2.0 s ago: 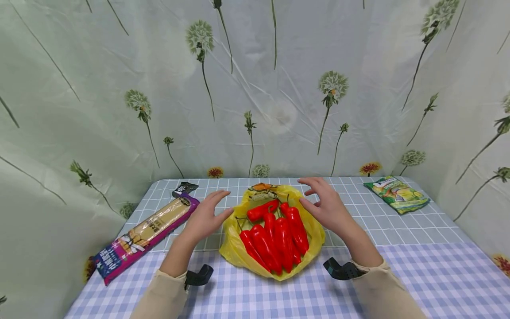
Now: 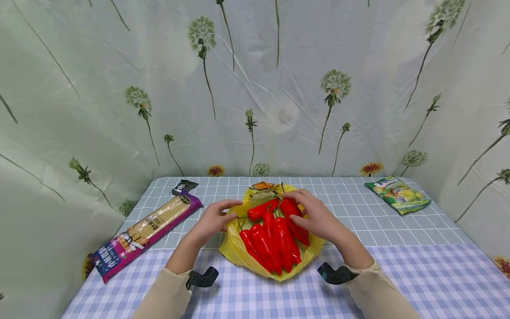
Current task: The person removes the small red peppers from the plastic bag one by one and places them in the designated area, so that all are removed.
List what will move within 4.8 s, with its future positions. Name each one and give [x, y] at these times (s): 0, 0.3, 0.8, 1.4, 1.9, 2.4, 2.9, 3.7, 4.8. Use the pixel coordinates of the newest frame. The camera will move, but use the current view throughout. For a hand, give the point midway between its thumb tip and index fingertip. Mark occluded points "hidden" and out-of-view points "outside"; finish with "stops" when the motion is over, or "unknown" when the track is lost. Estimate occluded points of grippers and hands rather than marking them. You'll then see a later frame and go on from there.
small red pepper: [295, 220] [297, 213] [311, 200] [327, 194] [332, 201] [332, 209] [331, 212] [335, 209] [335, 209]
right hand: [284, 209] [288, 199] [307, 186] [323, 182] [328, 190] [326, 197] [327, 200] [324, 191] [283, 201]

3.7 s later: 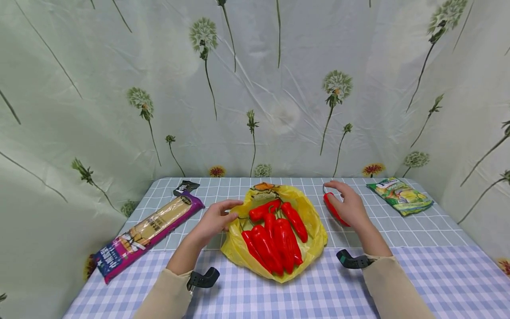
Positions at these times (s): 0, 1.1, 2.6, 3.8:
small red pepper: [284, 243] [284, 243] [284, 242] [294, 228]
right hand: [325, 192] [284, 202] [269, 233] [279, 216]

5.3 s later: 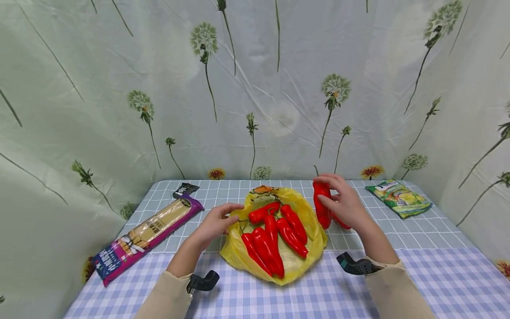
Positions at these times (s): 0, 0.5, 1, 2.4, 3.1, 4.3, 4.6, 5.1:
small red pepper: [322, 204] [327, 202] [333, 202] [332, 212] [331, 211] [326, 213] [321, 209] [319, 212]
right hand: [315, 189] [321, 190] [328, 190] [327, 203] [324, 204] [317, 209] [318, 208] [320, 203]

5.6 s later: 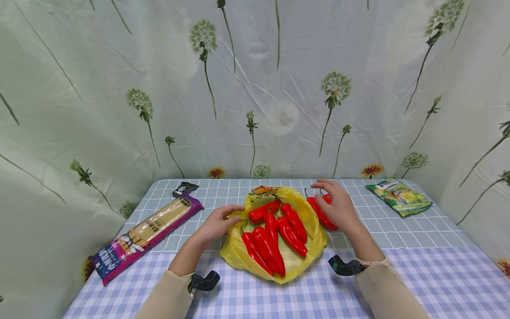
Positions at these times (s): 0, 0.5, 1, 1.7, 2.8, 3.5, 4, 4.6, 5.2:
small red pepper: [269, 250] [269, 250] [269, 250] [269, 250] [269, 248] [290, 213] [317, 192] [335, 188] [345, 192]
right hand: [313, 193] [294, 202] [277, 215] [259, 236] [255, 241] [280, 203] [312, 189] [330, 183] [340, 186]

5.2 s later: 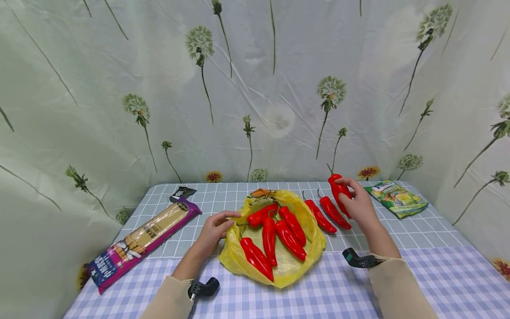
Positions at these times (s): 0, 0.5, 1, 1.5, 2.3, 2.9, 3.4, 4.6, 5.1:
small red pepper: [342, 194] [348, 197] [351, 200] [343, 206] [343, 207] [345, 209] stops
right hand: [337, 188] [343, 191] [346, 197] [340, 204] [340, 202] [329, 191] [308, 196] [285, 215] [280, 223]

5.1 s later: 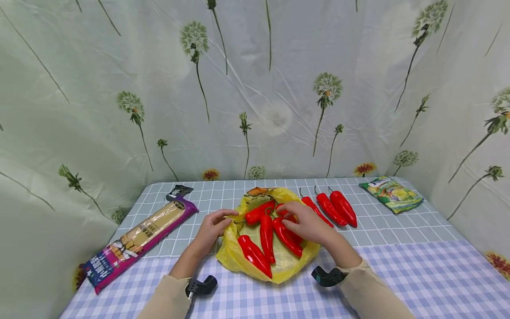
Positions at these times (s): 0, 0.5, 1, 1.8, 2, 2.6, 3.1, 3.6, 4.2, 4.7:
small red pepper: [287, 237] [286, 238] [286, 238] [285, 239] [285, 240] [284, 244] [283, 239] [284, 230] [293, 215] [305, 205]
right hand: [277, 221] [273, 225] [273, 226] [273, 230] [272, 232] [269, 236] [269, 231] [271, 219] [283, 202] [297, 193]

